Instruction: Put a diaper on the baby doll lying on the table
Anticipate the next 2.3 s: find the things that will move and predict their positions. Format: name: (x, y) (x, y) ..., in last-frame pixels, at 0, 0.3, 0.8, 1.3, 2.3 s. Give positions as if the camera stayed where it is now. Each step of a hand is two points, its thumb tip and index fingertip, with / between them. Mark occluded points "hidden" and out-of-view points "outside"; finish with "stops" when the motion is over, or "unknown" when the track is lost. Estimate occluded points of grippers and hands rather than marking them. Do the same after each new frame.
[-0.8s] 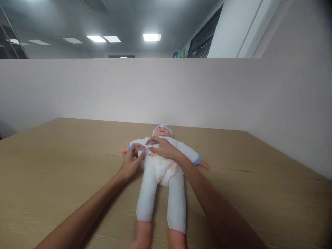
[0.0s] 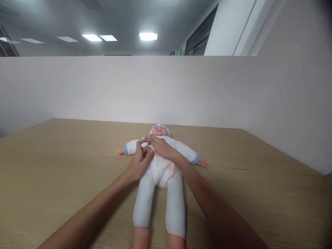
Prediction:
left hand: (153, 149)/(150, 142) (154, 152)/(149, 144) (149, 153)/(145, 151) (147, 171)/(152, 154) (137, 154)/(131, 146)
right hand: (149, 137)/(144, 142) (148, 137)/(143, 143) (157, 129)/(153, 132) (185, 171)/(180, 155) (190, 162)/(190, 155)

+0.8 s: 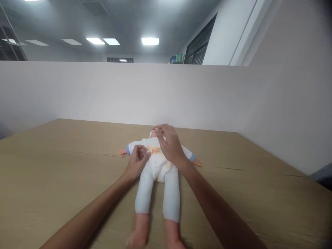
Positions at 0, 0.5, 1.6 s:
left hand: (149, 151)/(145, 150) (148, 168)/(152, 153) (138, 154)/(133, 146)
right hand: (157, 130)/(153, 133) (181, 169)/(177, 155) (187, 161)/(187, 155)

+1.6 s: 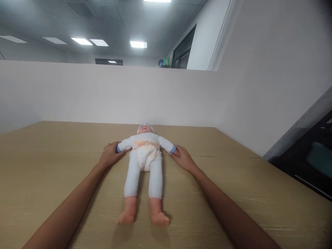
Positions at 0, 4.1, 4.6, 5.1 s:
baby doll in white outfit: (145, 154) outside hidden hidden
white diaper with orange print: (145, 155) outside hidden hidden
left hand: (126, 150)/(122, 143) outside outside outside

